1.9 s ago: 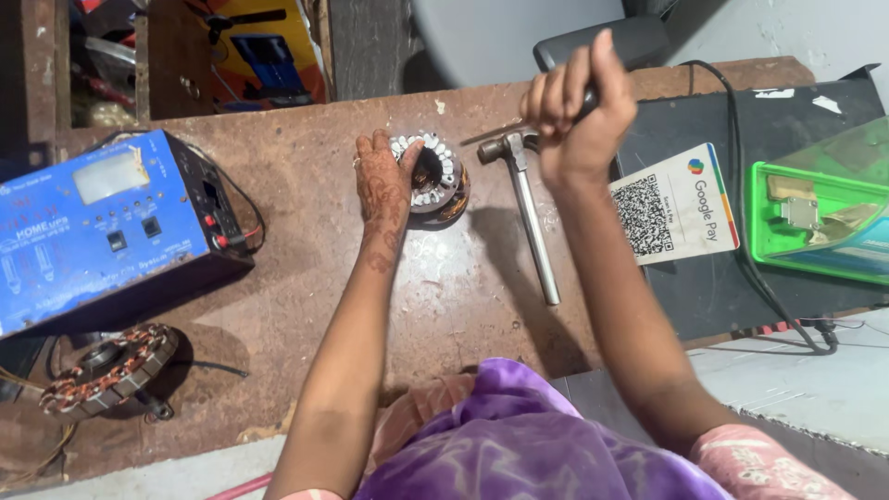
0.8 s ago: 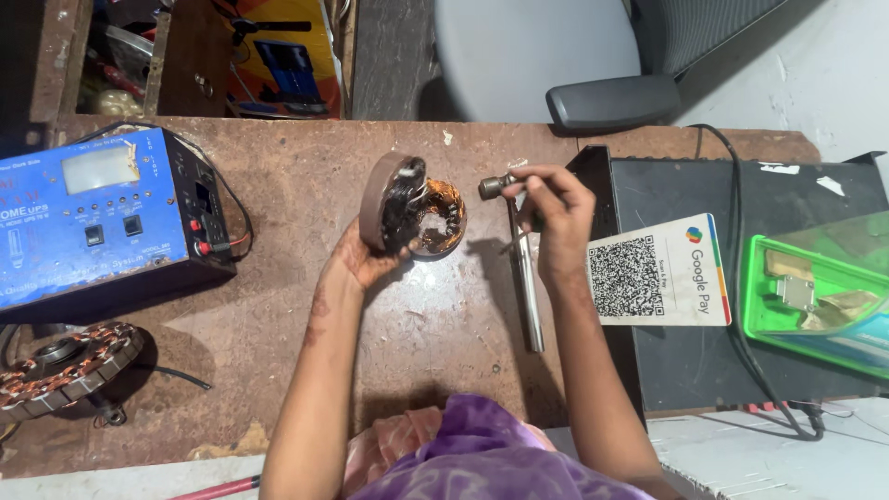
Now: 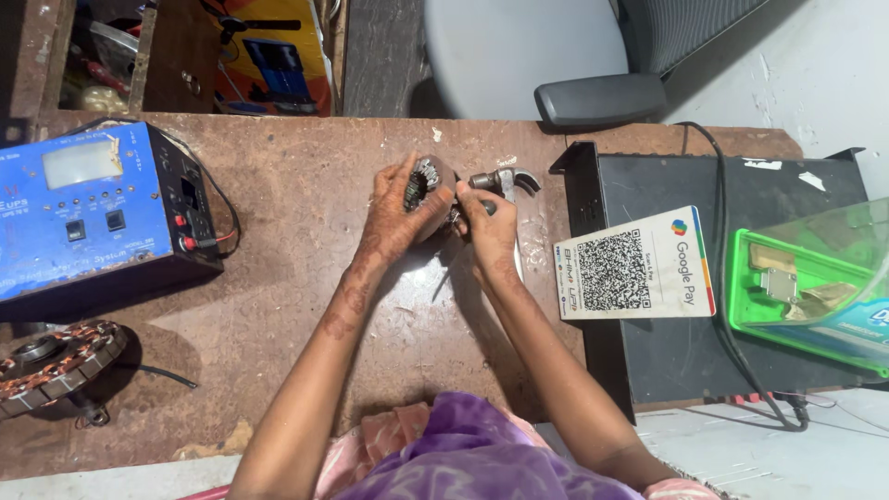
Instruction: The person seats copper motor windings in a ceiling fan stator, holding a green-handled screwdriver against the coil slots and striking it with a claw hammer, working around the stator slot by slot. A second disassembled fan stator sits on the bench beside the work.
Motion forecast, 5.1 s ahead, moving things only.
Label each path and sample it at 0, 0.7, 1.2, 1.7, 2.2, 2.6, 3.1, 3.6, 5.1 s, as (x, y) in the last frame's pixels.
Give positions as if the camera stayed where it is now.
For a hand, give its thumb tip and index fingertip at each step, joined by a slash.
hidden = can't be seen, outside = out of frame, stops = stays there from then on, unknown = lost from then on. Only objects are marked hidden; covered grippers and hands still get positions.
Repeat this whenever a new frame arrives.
stator ring with white slot insulation: (428, 192) (418, 197) (419, 200) (418, 201) (415, 198) (414, 196) (410, 194) (408, 181) (401, 166)
green-handled screwdriver: (475, 206) (527, 210) (512, 230) (501, 239) (503, 287) (481, 253) (449, 279) (438, 241) (461, 134)
left hand: (447, 197)/(414, 152) (431, 250)/(427, 159) (435, 245)/(425, 176) (438, 235)/(420, 176) (440, 228)/(417, 188) (435, 206)/(409, 211) (424, 195)/(405, 208) (427, 189)/(407, 190) (425, 187)/(404, 185)
right hand: (463, 187)/(457, 200) (604, 168)/(571, 210) (575, 218)/(541, 243) (544, 231)/(507, 237) (500, 294)/(520, 288) (477, 263)/(492, 263) (411, 332)/(436, 316) (442, 265)/(445, 290) (445, 71)/(456, 97)

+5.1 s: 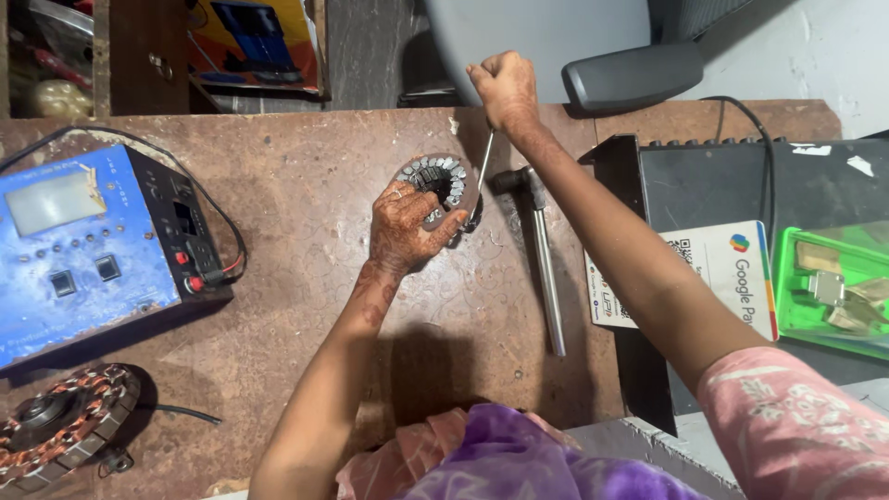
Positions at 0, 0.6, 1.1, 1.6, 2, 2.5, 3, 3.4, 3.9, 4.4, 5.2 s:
stator ring with white slot insulation: (435, 190) (433, 178) (434, 196) (436, 199) (441, 206) (441, 203) (440, 198) (440, 194) (436, 210) (457, 206) (409, 166)
green-handled screwdriver: (490, 136) (474, 144) (501, 145) (481, 226) (484, 270) (532, 195) (501, 251) (487, 275) (624, 261) (603, 240) (649, 217)
left hand: (463, 214)/(439, 211) (459, 203)/(440, 187) (452, 210)/(435, 210) (459, 214)/(444, 210) (467, 217)/(444, 215) (465, 217)/(440, 211) (461, 203)/(432, 208) (470, 210)/(436, 204) (466, 267)/(447, 224) (450, 251)/(454, 232) (454, 206)/(430, 171)
right hand: (471, 63)/(485, 95) (444, 92)/(461, 112) (489, 60)/(499, 92) (446, 212)/(479, 219) (457, 288)/(478, 285) (524, 169)/(541, 186) (513, 251)/(500, 249) (486, 294)/(489, 293) (623, 262)/(650, 248) (633, 228)/(650, 217) (701, 195)/(715, 178)

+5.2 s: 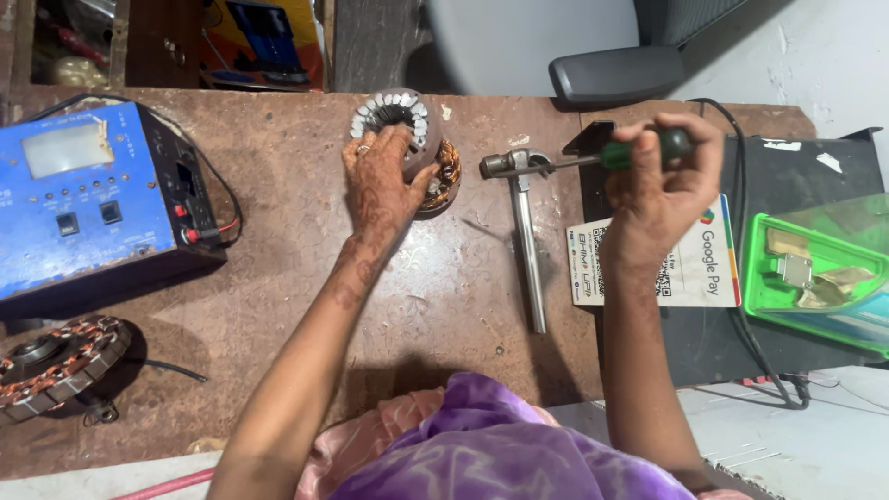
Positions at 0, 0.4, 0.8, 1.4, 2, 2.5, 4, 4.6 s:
stator ring with white slot insulation: (396, 131) (409, 148) (405, 147) (407, 145) (404, 145) (401, 150) (401, 166) (404, 159)
green-handled screwdriver: (604, 157) (578, 170) (487, 136) (457, 115) (451, 142) (450, 141) (437, 137) (435, 139)
steel claw hammer: (526, 225) (526, 225) (526, 225) (526, 225) (526, 225) (526, 225) (557, 177) (550, 180)
left hand: (437, 171)/(415, 136) (444, 195)/(427, 162) (440, 190)/(431, 139) (424, 173)/(437, 153) (425, 175)/(434, 156) (445, 158)/(456, 143) (449, 148)/(454, 138) (437, 158)/(445, 148)
right hand: (646, 130)/(662, 120) (615, 146)/(629, 139) (478, 119)/(502, 102) (430, 103)/(463, 82) (423, 129)/(452, 122) (479, 148)/(517, 87) (522, 178)/(516, 119) (524, 177)/(540, 134)

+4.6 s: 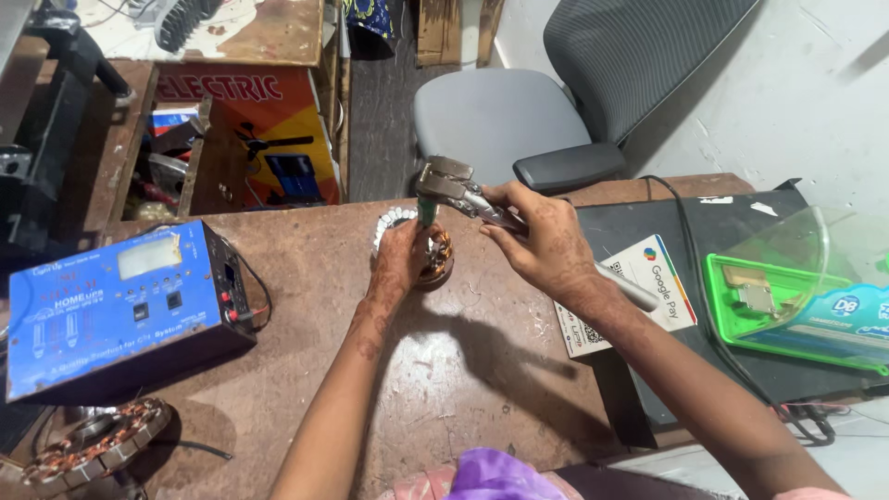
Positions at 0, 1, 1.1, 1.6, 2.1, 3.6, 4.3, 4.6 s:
green-handled screwdriver: (425, 219) (436, 227) stops
steel claw hammer: (500, 217) (527, 170) (569, 149) (511, 212) (538, 186) (532, 177) (652, 92) (556, 147)
left hand: (429, 233)/(434, 226) (429, 234)/(435, 219) (426, 231)/(437, 220) (444, 234)/(442, 215) (433, 231)/(435, 215) (428, 237)/(434, 206) (431, 242)/(435, 209) (440, 240)/(439, 220)
right hand: (484, 220)/(490, 189) (528, 201)/(524, 166) (534, 192)/(534, 172) (514, 206)/(522, 170) (523, 206)/(529, 166) (552, 194)/(559, 165) (595, 145)/(596, 131) (540, 181)/(545, 153)

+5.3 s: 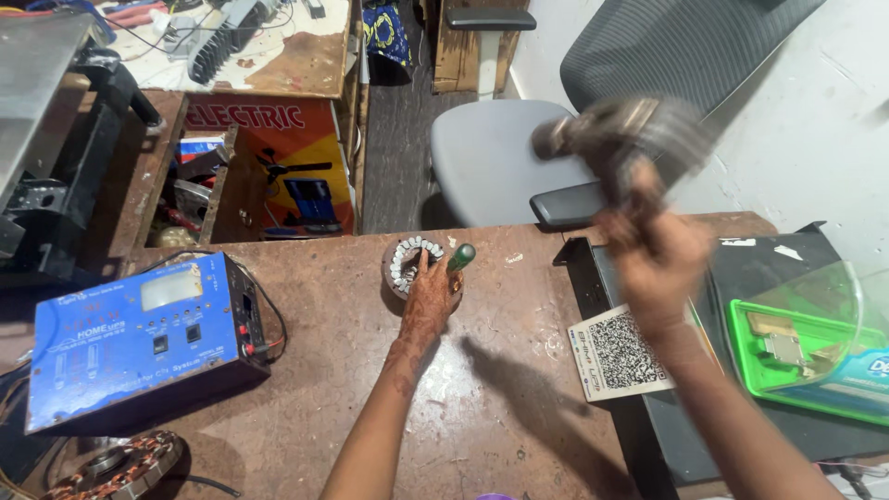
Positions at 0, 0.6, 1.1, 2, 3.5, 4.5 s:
green-handled screwdriver: (454, 267) (443, 260) (449, 262) (438, 258) (434, 254) (427, 258)
steel claw hammer: (633, 187) (530, 269) (525, 252) (523, 275) (534, 255) (519, 292)
left hand: (460, 279)/(449, 255) (451, 273)/(447, 252) (453, 273)/(446, 252) (441, 278)/(436, 245) (437, 268)/(436, 249) (396, 246)/(383, 218)
right hand: (599, 224)/(606, 194) (520, 267)/(527, 234) (518, 268)/(527, 231) (509, 270)/(512, 232) (531, 242)/(538, 191) (502, 283)/(509, 272)

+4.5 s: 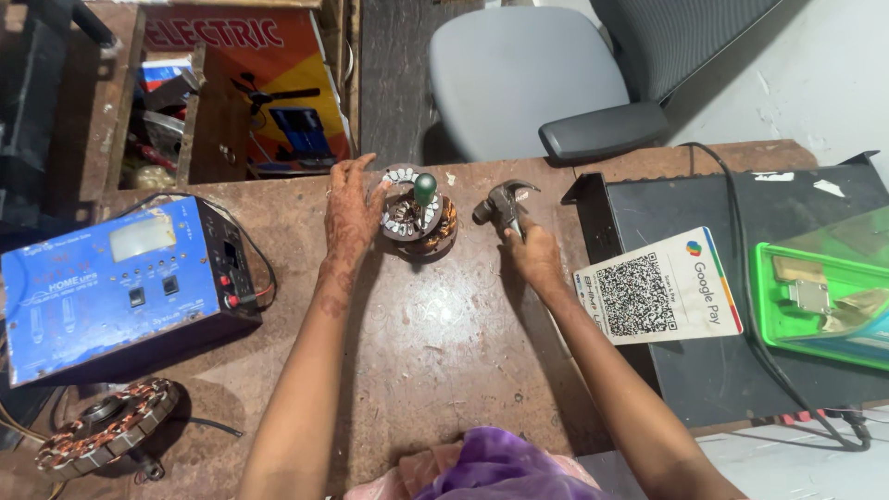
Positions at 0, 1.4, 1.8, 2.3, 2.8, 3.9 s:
stator ring with white slot insulation: (408, 204) (410, 210) (419, 205) (422, 210) (419, 210) (427, 209)
green-handled screwdriver: (422, 199) (433, 197) (476, 202) (549, 126) (465, 200) (530, 153)
steel claw hammer: (521, 239) (480, 218) stops
left hand: (387, 186)/(372, 154) (389, 196)/(370, 191) (401, 189)/(383, 182) (404, 190)/(383, 177) (410, 191)/(386, 182) (409, 199)/(388, 199)
right hand: (505, 225)/(513, 212) (413, 185)/(441, 213) (538, 137)/(524, 184) (623, 83)/(598, 148) (448, 205)/(454, 194) (541, 103)/(520, 92)

